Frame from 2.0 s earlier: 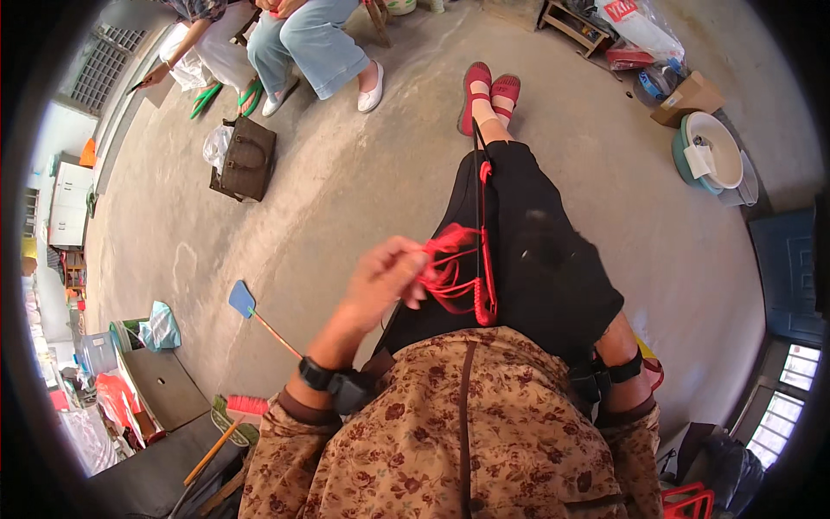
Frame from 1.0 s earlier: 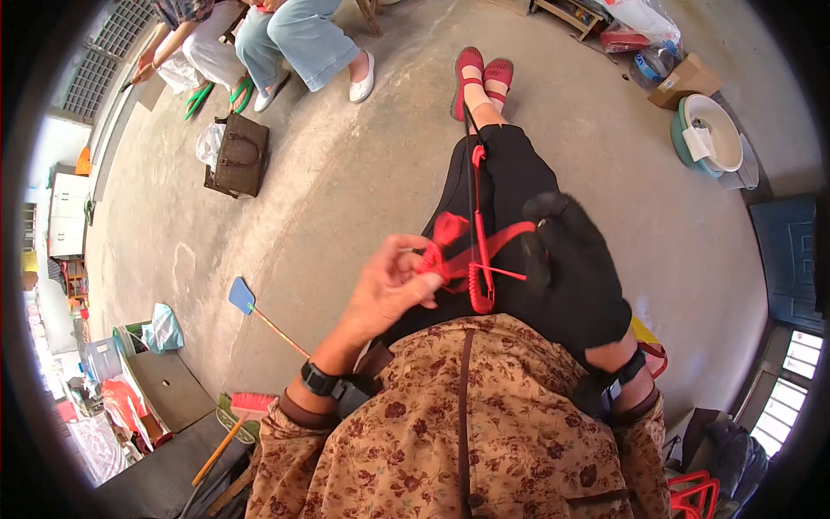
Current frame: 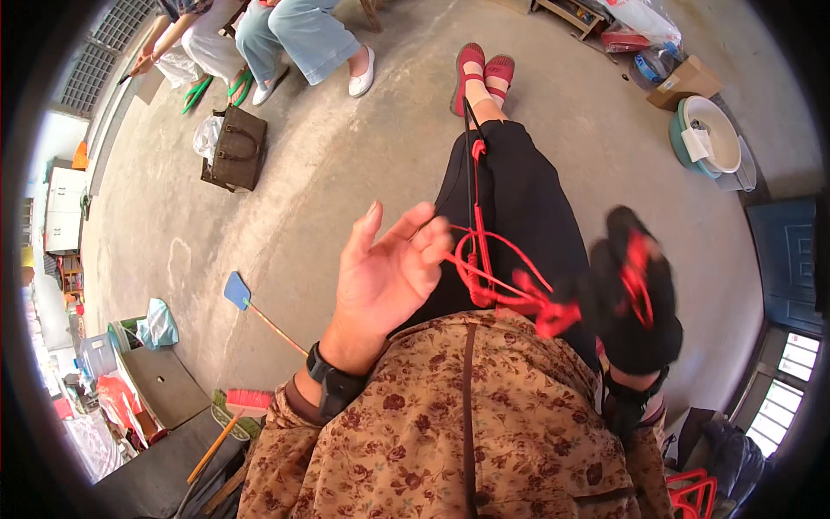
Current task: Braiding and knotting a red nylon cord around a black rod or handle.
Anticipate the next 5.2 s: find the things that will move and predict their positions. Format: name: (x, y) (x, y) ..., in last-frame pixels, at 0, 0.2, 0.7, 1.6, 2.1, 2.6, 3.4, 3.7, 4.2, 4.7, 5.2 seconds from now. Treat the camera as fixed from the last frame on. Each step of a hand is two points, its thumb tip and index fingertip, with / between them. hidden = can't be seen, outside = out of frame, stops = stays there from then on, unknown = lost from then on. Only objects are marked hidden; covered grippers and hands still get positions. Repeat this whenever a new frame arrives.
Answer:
red nylon cord: (545, 305) (503, 281) (496, 289) (480, 236) (432, 237) (278, 228) (428, 255) (478, 237) (576, 316) (469, 288) (536, 260)
left hand: (376, 208)/(436, 207) (375, 249)/(412, 252) (400, 316)/(407, 334) (473, 268)/(478, 246) (393, 220)/(403, 225) (234, 205)/(252, 196) (409, 253)/(424, 233) (440, 244)/(449, 227) (389, 209)/(442, 210) (399, 283)/(409, 282) (405, 285)/(423, 306)
right hand: (636, 298)/(615, 286) (496, 272)/(494, 263) (496, 273)/(492, 268) (487, 244)/(484, 227) (516, 217)/(520, 184) (473, 219)/(466, 216) (503, 244)/(497, 245) (507, 251)/(496, 236) (565, 252)/(546, 242) (458, 303)/(469, 291) (603, 206)/(579, 205)

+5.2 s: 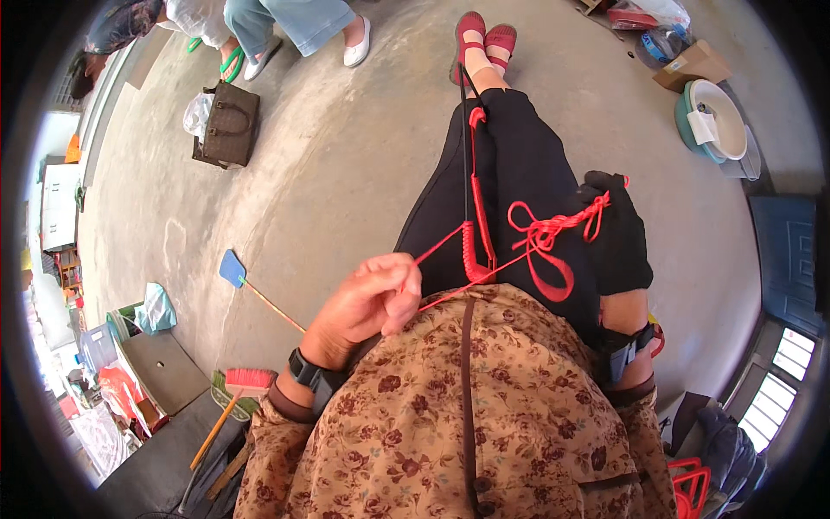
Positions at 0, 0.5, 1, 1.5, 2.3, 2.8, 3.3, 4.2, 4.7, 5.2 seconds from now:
red nylon cord: (542, 236) (484, 211) (334, 246) (448, 213) (480, 225) (462, 228) (429, 198) (542, 156) (492, 248) (460, 269)
left hand: (402, 261)/(421, 284) (471, 231)/(477, 211) (269, 184)/(297, 194) (468, 238)/(454, 213) (464, 222)/(469, 217) (437, 212)/(441, 199) (408, 205)/(407, 189) (436, 187)/(477, 178) (376, 218)/(404, 223) (382, 275)/(388, 288)
right hand: (612, 182)/(586, 180) (502, 211)/(489, 199) (474, 188)/(471, 146) (533, 200)/(521, 199) (508, 227)/(500, 210) (527, 203)/(513, 187) (492, 212)/(491, 200) (566, 200)/(552, 175) (484, 268)/(481, 242) (450, 293)/(465, 268)

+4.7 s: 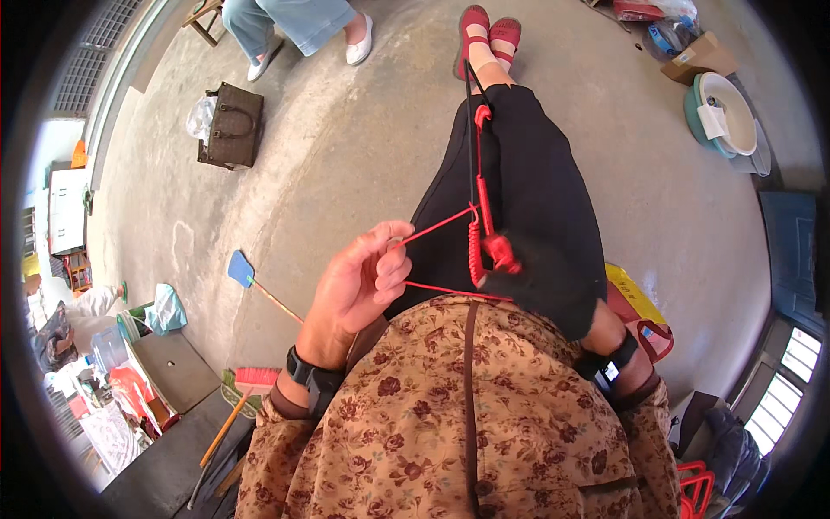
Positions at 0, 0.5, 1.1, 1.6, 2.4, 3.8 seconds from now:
red nylon cord: (493, 253) (461, 274) (465, 276) (471, 272) (564, 213) (425, 197)
black rod frame partly wrapped in red: (476, 175) (459, 177) (464, 173) (469, 174) (478, 177) (478, 177)
left hand: (373, 225)/(402, 229) (382, 281)/(389, 294) (449, 221)/(467, 234) (444, 231)/(458, 245) (379, 211)/(415, 199) (407, 219)/(402, 197)
right hand: (485, 274)/(483, 246) (452, 299)/(467, 273) (463, 296)/(454, 255) (466, 292)/(471, 269) (618, 176)/(602, 170) (537, 210)/(524, 215)

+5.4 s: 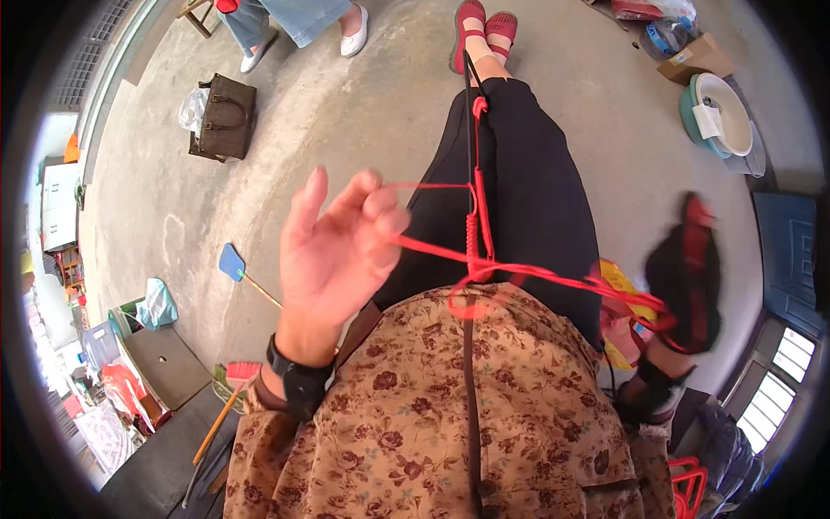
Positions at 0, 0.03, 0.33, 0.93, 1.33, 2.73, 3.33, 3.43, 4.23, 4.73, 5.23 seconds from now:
red nylon cord: (564, 279) (551, 276) (434, 265) (544, 209) (484, 199) (449, 215) (467, 203) (464, 194) (629, 263) (462, 257) (550, 199)
black rod frame partly wrapped in red: (475, 169) (475, 169) (467, 167) (470, 169) (474, 167) (477, 167) (473, 167) (474, 167) (477, 169) (458, 167) (472, 167)
left hand: (311, 171)/(378, 172) (309, 180)/(370, 184) (334, 266)/(348, 264) (323, 193)/(362, 182) (468, 233)/(475, 215) (486, 245)/(465, 210) (456, 214)/(461, 205) (454, 220)/(459, 211) (367, 150)/(440, 153) (371, 269)/(380, 275) (371, 193)/(412, 180)
right hand: (557, 227)/(551, 213) (547, 231)/(542, 217) (456, 266)/(463, 261) (596, 179)/(590, 165) (498, 212)/(492, 189) (531, 241)/(531, 241) (484, 214)/(478, 203) (486, 214)/(483, 207) (584, 224)/(573, 206) (453, 277)/(464, 252) (573, 197)/(571, 183)

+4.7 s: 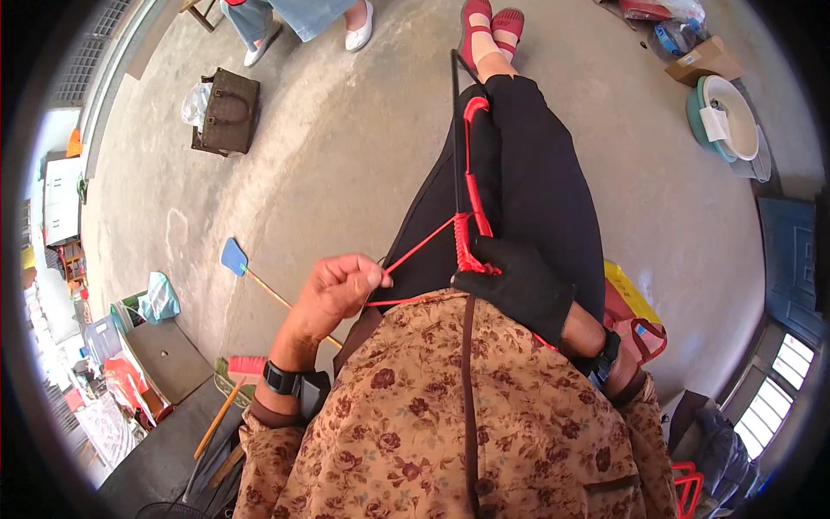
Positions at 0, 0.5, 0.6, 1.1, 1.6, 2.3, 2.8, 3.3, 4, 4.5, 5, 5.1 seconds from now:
red nylon cord: (467, 259) (556, 204) (535, 180) (468, 209) (175, 231) (310, 185) (440, 218) (475, 203) (661, 320) (455, 269) (437, 268) (441, 261)
black rod frame partly wrapped in red: (464, 169) (478, 169) (478, 169) (478, 169) (478, 164) (474, 164) (480, 170) (478, 166) (489, 159) (473, 167) stops
left hand: (374, 270)/(384, 276) (375, 196)/(417, 182) (435, 194)/(458, 180) (419, 186)/(433, 184) (59, 273)/(59, 268) (300, 167)/(312, 155) (463, 248)/(450, 218) (463, 214)/(465, 213) (444, 162)/(539, 186) (394, 228)/(413, 220) (374, 238)/(389, 238) (353, 191)/(367, 185)
right hand: (457, 280)/(469, 254) (580, 203)/(578, 188) (553, 214)/(551, 185) (514, 213)/(511, 196) (439, 207)/(428, 173) (468, 186)/(461, 165) (520, 213)/(515, 202) (491, 222)/(487, 214) (617, 222)/(610, 205) (466, 294)/(474, 269) (456, 298)/(469, 271) (456, 296)/(470, 270)

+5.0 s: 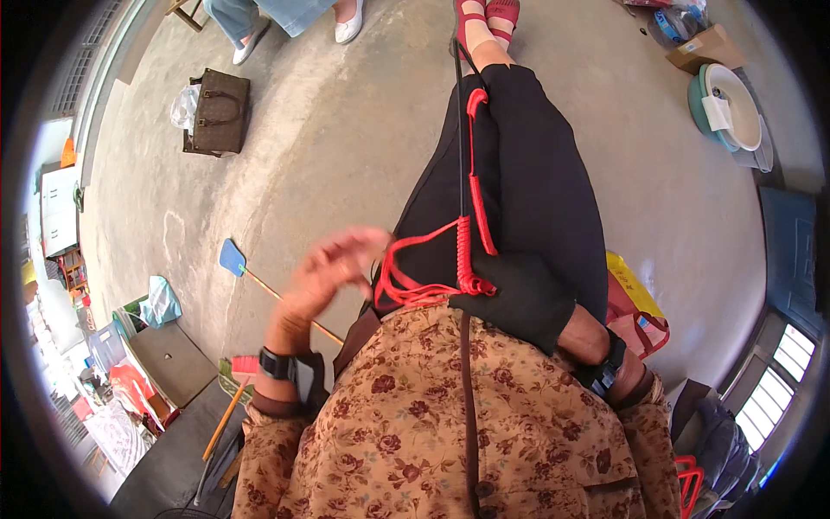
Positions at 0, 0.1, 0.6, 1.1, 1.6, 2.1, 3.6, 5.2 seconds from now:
red nylon cord: (434, 272) (438, 266) (450, 279) (500, 278) (584, 198) (488, 201) (439, 218) (482, 243)
left hand: (367, 245)/(383, 243) (343, 197)/(359, 188) (449, 218)/(467, 231) (417, 248)/(427, 278) (311, 243)/(350, 230) (476, 244)/(479, 224) (454, 242)/(437, 230) (288, 266)/(318, 256)
right hand: (454, 304)/(467, 274) (455, 302)/(469, 274) (456, 302)/(453, 258) (530, 270)/(522, 238) (691, 194)/(673, 174) (498, 235)/(487, 202) (613, 301)/(614, 262) (502, 252)/(493, 267)

